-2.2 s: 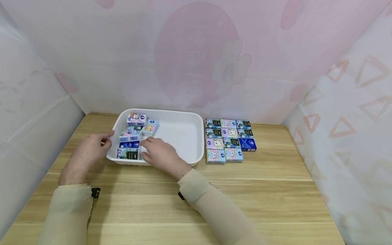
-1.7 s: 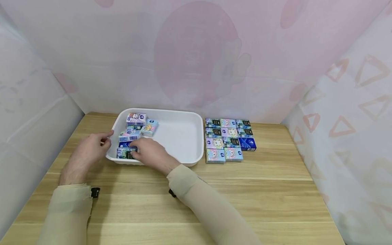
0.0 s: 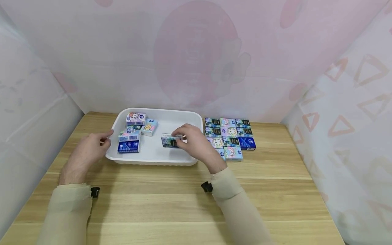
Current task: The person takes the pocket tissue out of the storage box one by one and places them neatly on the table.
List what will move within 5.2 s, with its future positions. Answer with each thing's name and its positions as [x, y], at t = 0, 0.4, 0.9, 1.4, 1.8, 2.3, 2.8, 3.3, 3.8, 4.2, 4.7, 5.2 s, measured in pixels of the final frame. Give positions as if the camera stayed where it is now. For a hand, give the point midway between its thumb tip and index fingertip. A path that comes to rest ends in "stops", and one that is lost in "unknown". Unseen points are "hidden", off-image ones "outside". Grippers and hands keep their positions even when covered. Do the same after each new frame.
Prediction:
dark green floral tissue pack: [171, 142] [189, 138] [211, 139] [233, 143] [246, 147] [255, 153] [252, 155] [250, 156] [250, 155] [247, 160] stops
right hand: [169, 139] [187, 135] [210, 135] [231, 141] [243, 144] [252, 149] [249, 153] [247, 152] [247, 155] [243, 144] [217, 143] [181, 144]

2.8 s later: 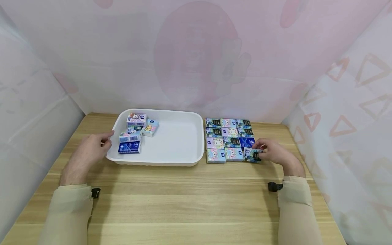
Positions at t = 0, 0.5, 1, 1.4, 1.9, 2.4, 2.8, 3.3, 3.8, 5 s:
pastel pink and blue tissue pack: [130, 137] [130, 137] [130, 137] [130, 137] [130, 137] [130, 137] [130, 137] [130, 137] [128, 136] [148, 138]
right hand: [250, 153] [248, 153] [247, 155] [243, 144] [217, 143] [181, 144] [157, 139] [136, 139] [121, 140] [145, 138]

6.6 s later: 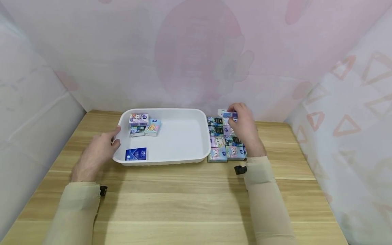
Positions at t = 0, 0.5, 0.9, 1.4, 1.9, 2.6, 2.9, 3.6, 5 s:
pastel pink and blue tissue pack: [227, 114] [246, 114] [257, 115] [262, 120] [261, 125] stops
right hand: [224, 115] [242, 115] [252, 117] [258, 122] [259, 127] [255, 127] [245, 122] [219, 123] [161, 140]

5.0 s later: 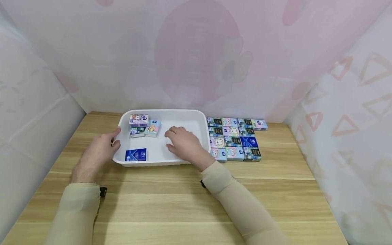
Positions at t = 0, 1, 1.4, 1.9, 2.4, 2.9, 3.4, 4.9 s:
dark blue tissue pack: [135, 155] [135, 156] [137, 155] [148, 147] [164, 140] [187, 132] [210, 126] [262, 129]
right hand: [161, 141] [133, 158] [136, 156] [147, 148] [162, 142] [185, 134] [207, 128] [257, 131]

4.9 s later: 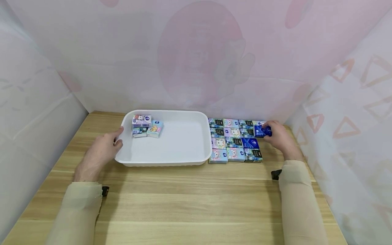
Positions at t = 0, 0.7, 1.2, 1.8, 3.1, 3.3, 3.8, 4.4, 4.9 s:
right hand: [258, 133] [261, 135] [258, 133] [233, 124] [175, 127] [167, 130] [150, 134] [143, 136] [147, 136]

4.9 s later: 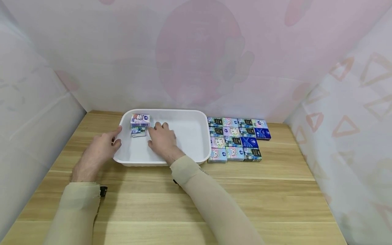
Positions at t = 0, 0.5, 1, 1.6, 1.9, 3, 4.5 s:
light blue cartoon tissue pack: [154, 129] [154, 131] [154, 133] [151, 133] [155, 129] [211, 123] [265, 135]
right hand: [145, 135] [149, 132] [153, 135] [151, 133] [155, 130] [208, 123] [261, 135]

